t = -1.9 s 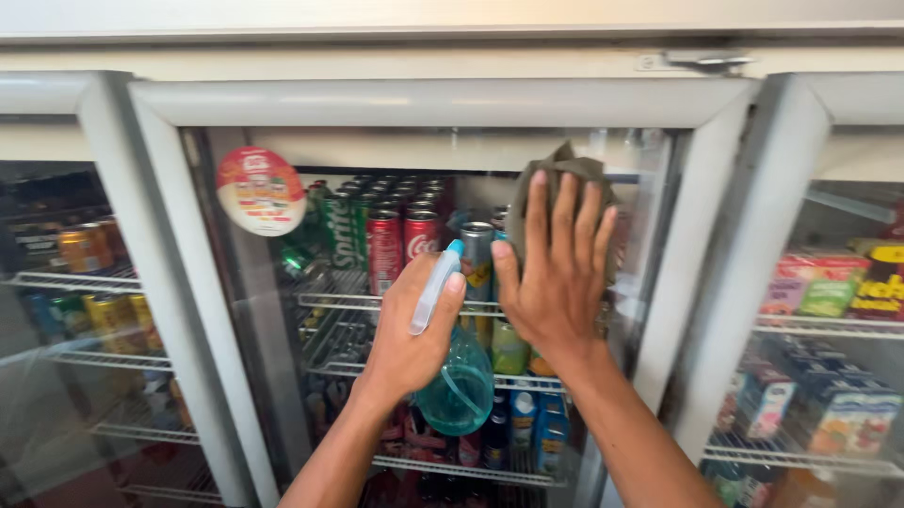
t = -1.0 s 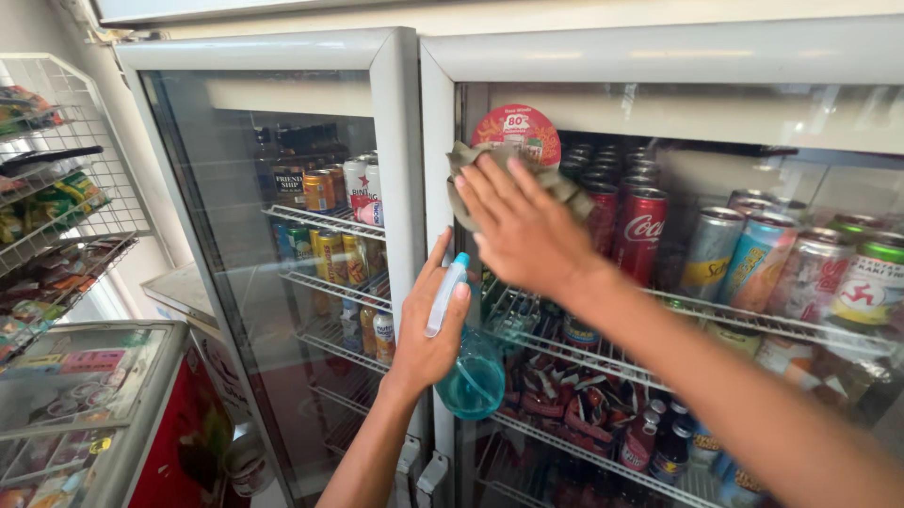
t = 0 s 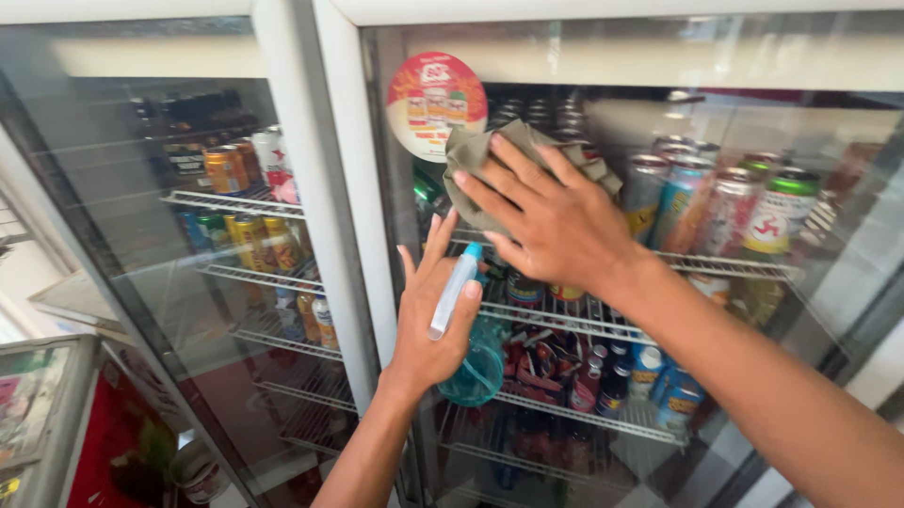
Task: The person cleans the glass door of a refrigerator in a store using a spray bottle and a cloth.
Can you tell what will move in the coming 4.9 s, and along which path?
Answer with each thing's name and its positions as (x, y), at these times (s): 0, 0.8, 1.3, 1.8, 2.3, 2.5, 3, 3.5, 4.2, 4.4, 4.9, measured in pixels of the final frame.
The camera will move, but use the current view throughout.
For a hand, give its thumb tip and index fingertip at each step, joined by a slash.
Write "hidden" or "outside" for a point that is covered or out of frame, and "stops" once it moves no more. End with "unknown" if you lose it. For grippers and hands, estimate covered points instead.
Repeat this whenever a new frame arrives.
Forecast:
teal spray bottle: (475, 358) (541, 377) (582, 401) (468, 405) (376, 415) (403, 415) (535, 429) (573, 445) (430, 449) (436, 454) (492, 469)
olive green cloth: (525, 175) (626, 164) (843, 198) (595, 166) (382, 179) (394, 138) (610, 190) (872, 254) (443, 228) (448, 246) (635, 277)
left hand: (474, 282)/(479, 269) (552, 304)/(552, 282) (607, 334)/(603, 313) (465, 334)/(478, 315) (364, 344)/(384, 325) (382, 342)/(404, 325) (539, 370)/(548, 348) (586, 387)/(590, 364) (428, 386)/(438, 374) (435, 395)/(438, 390) (507, 424)/(509, 396)
right hand: (488, 225)/(469, 155) (553, 207)/(573, 128) (756, 208)/(851, 138) (502, 192)/(560, 108) (339, 239)/(314, 160) (340, 205)/(321, 121) (549, 250)/(555, 170) (778, 270)/(870, 201) (398, 279)/(398, 210) (406, 298)/(403, 234) (574, 315)/(590, 252)

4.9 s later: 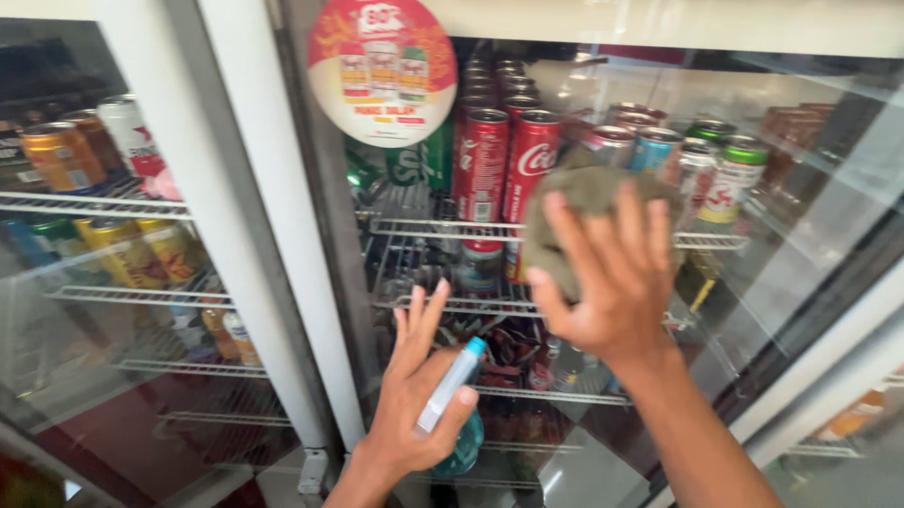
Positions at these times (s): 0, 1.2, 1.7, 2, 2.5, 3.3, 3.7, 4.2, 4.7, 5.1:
teal spray bottle: (460, 435) (352, 436) (416, 443) (488, 437) (475, 431) (407, 445) (444, 450) (417, 472) (398, 460) (432, 441)
olive green cloth: (599, 223) (333, 197) (434, 253) (625, 230) (676, 275) (396, 261) (586, 273) (554, 294) (436, 295) (563, 302)
left hand: (473, 387)/(471, 356) (338, 371)/(355, 356) (430, 388)/(428, 366) (511, 386)/(509, 355) (476, 383)/(489, 358) (408, 391)/(418, 371) (453, 395)/(458, 372) (416, 410)/(428, 386) (389, 411)/(406, 389) (424, 401)/(437, 367)
right hand: (536, 266)/(554, 198) (290, 262)/(270, 187) (401, 306)/(379, 245) (560, 261)/(593, 197) (619, 275)/(692, 233) (372, 314)/(347, 257) (520, 293)/(558, 238) (490, 304)/(534, 251) (408, 336)/(384, 285) (523, 330)/(541, 283)

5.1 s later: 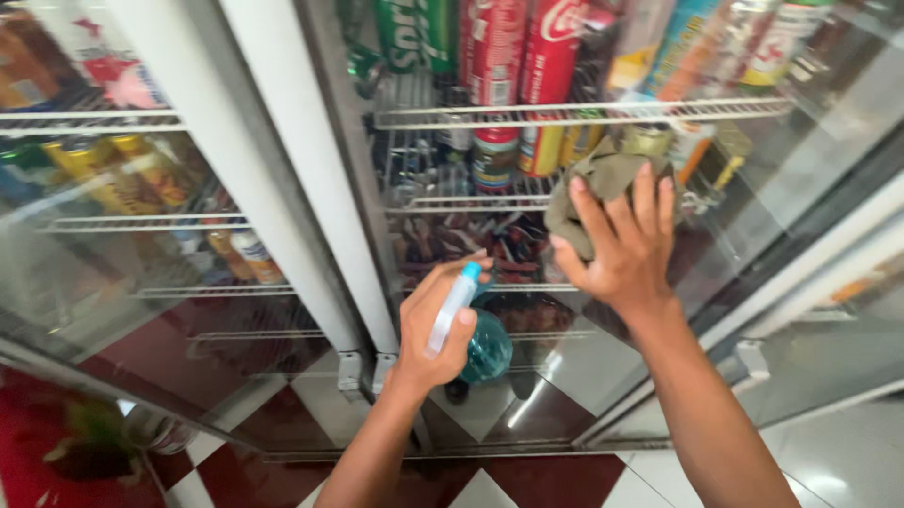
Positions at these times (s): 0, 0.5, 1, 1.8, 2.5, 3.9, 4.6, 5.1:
teal spray bottle: (482, 343) (491, 349) (574, 376) (621, 367) (598, 386) (670, 435) (576, 442) (463, 421)
olive green cloth: (612, 200) (638, 173) (824, 194) (804, 222) (847, 225) (868, 286) (677, 296) (497, 291)
left hand: (473, 305)/(479, 271) (470, 306)/(476, 275) (577, 334)/(577, 302) (633, 314)/(627, 298) (610, 351)/(605, 333) (688, 405)/(685, 380) (585, 417)/(579, 391) (449, 386)/(448, 368)
right hand: (564, 233)/(589, 179) (558, 205)/(602, 145) (724, 205)/(805, 146) (751, 233)/(804, 188) (765, 224)/(853, 183) (800, 285)/(894, 254) (600, 311)/(656, 264) (458, 332)/(451, 292)

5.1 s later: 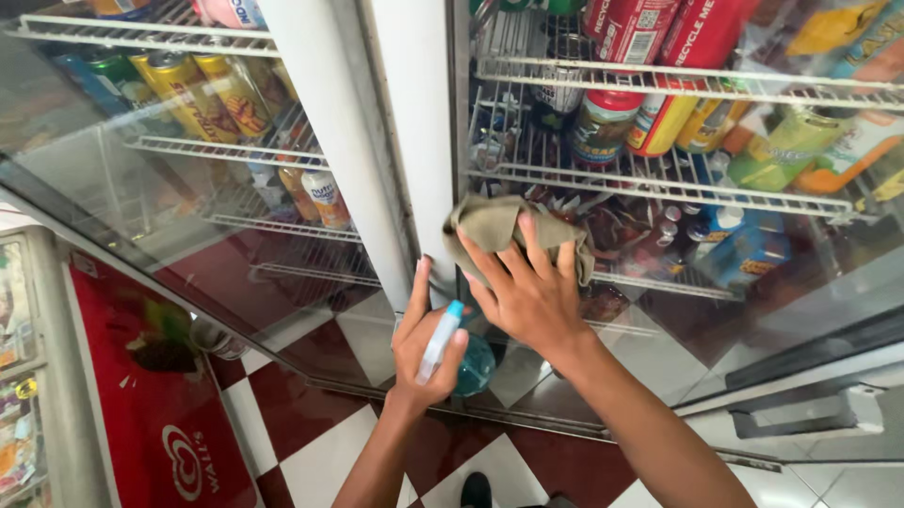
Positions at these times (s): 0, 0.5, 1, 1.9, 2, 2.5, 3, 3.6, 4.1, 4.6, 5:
teal spray bottle: (470, 363) (494, 367) (583, 374) (561, 397) (537, 399) (528, 369) (567, 360) (653, 390) (660, 402) (612, 369) (610, 382)
olive green cloth: (516, 237) (541, 216) (705, 250) (677, 267) (636, 252) (557, 262) (594, 231) (839, 288) (803, 341) (680, 267) (739, 298)
left hand: (459, 328)/(460, 311) (490, 329)/(487, 311) (598, 351)/(593, 329) (566, 358)/(558, 342) (538, 358)/(531, 342) (521, 333)/(515, 316) (555, 333)/(551, 316) (659, 362)/(654, 343) (676, 355)/(673, 352) (601, 352)/(598, 331) (618, 362)/(611, 339)
right hand: (474, 277)/(467, 236) (473, 253)/(503, 195) (626, 268)/(678, 224) (600, 276)/(662, 232) (560, 270)/(608, 221) (513, 293)/(509, 254) (538, 265)/(543, 217) (755, 287)/(860, 257) (815, 361)/(839, 329) (617, 277)/(668, 240) (677, 300)/(737, 269)

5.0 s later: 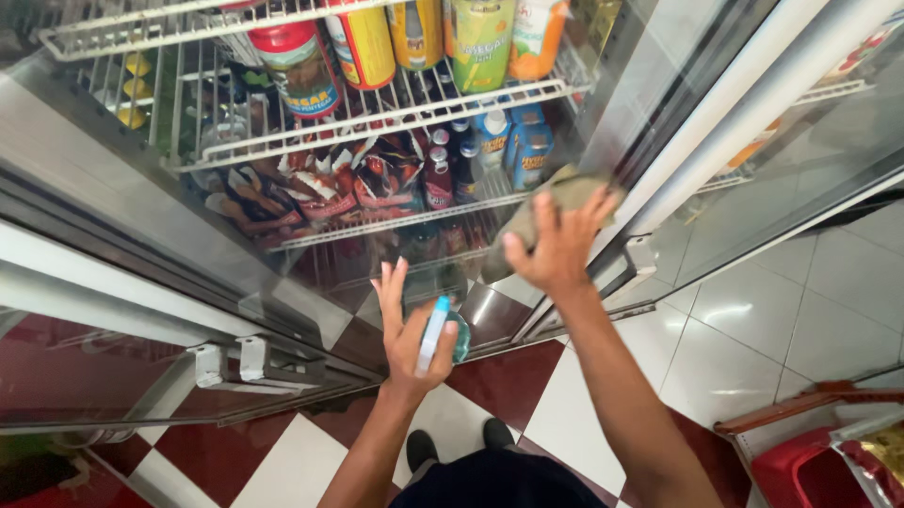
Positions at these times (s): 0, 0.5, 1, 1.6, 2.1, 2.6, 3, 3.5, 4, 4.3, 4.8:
teal spray bottle: (449, 340) (418, 359) (331, 381) (420, 342) (470, 341) (440, 355) (341, 391) (317, 393) (358, 372) (438, 356) (486, 341)
olive green cloth: (554, 219) (480, 213) (325, 219) (585, 208) (549, 181) (578, 242) (365, 241) (400, 274) (363, 265) (513, 249) (571, 254)
left hand: (450, 319)/(442, 297) (420, 336)/(414, 315) (307, 356)/(304, 335) (422, 317)/(418, 294) (476, 322)/(469, 297) (450, 338)/(442, 316) (315, 367)/(313, 341) (290, 355)/(299, 330) (343, 344)/(340, 326) (446, 338)/(438, 312) (499, 329)/(495, 305)
right hand: (507, 235)/(542, 193) (416, 242)/(443, 185) (278, 268)/(249, 228) (548, 213)/(614, 176) (488, 200)/(504, 153) (539, 255)/(585, 217) (309, 285)/(301, 236) (356, 304)/(352, 272) (329, 304)/(332, 286) (455, 269)/(471, 238) (539, 262)/(595, 228)

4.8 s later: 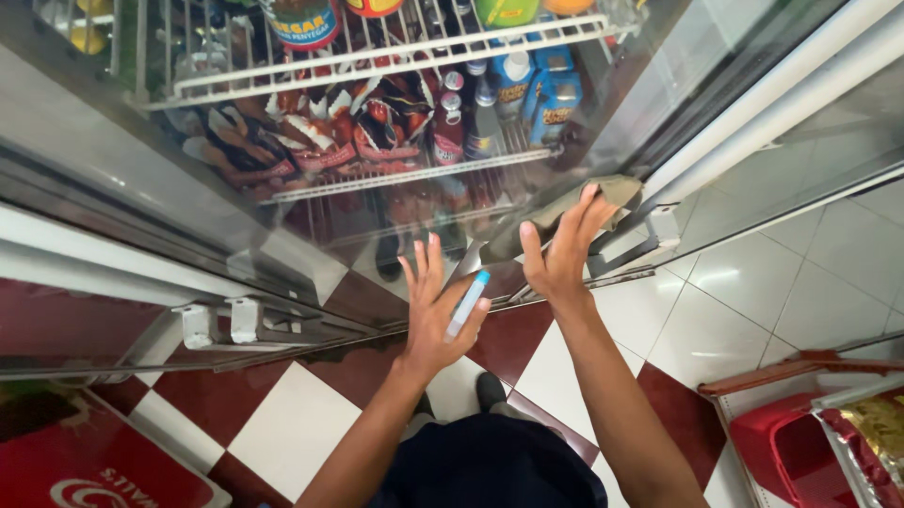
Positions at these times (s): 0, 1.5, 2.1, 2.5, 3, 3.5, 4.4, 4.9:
teal spray bottle: (469, 313) (322, 394) (399, 360) (438, 352) (477, 350) (505, 340) (460, 369) (351, 381)
olive green cloth: (562, 219) (442, 247) (483, 254) (556, 251) (622, 229) (583, 245) (542, 245) (420, 265)
left hand: (483, 301)/(479, 275) (311, 359)/(329, 337) (420, 350)/(408, 305) (453, 343)/(448, 297) (485, 343)/(489, 302) (521, 339)/(517, 297) (463, 343)/(458, 305) (322, 368)/(336, 326)
right hand: (527, 227)/(589, 190) (394, 260)/(418, 222) (464, 256)/(511, 228) (586, 240)/(630, 230) (584, 229)/(644, 201) (567, 251)/(621, 224) (520, 259)/(577, 229) (368, 298)/(360, 268)

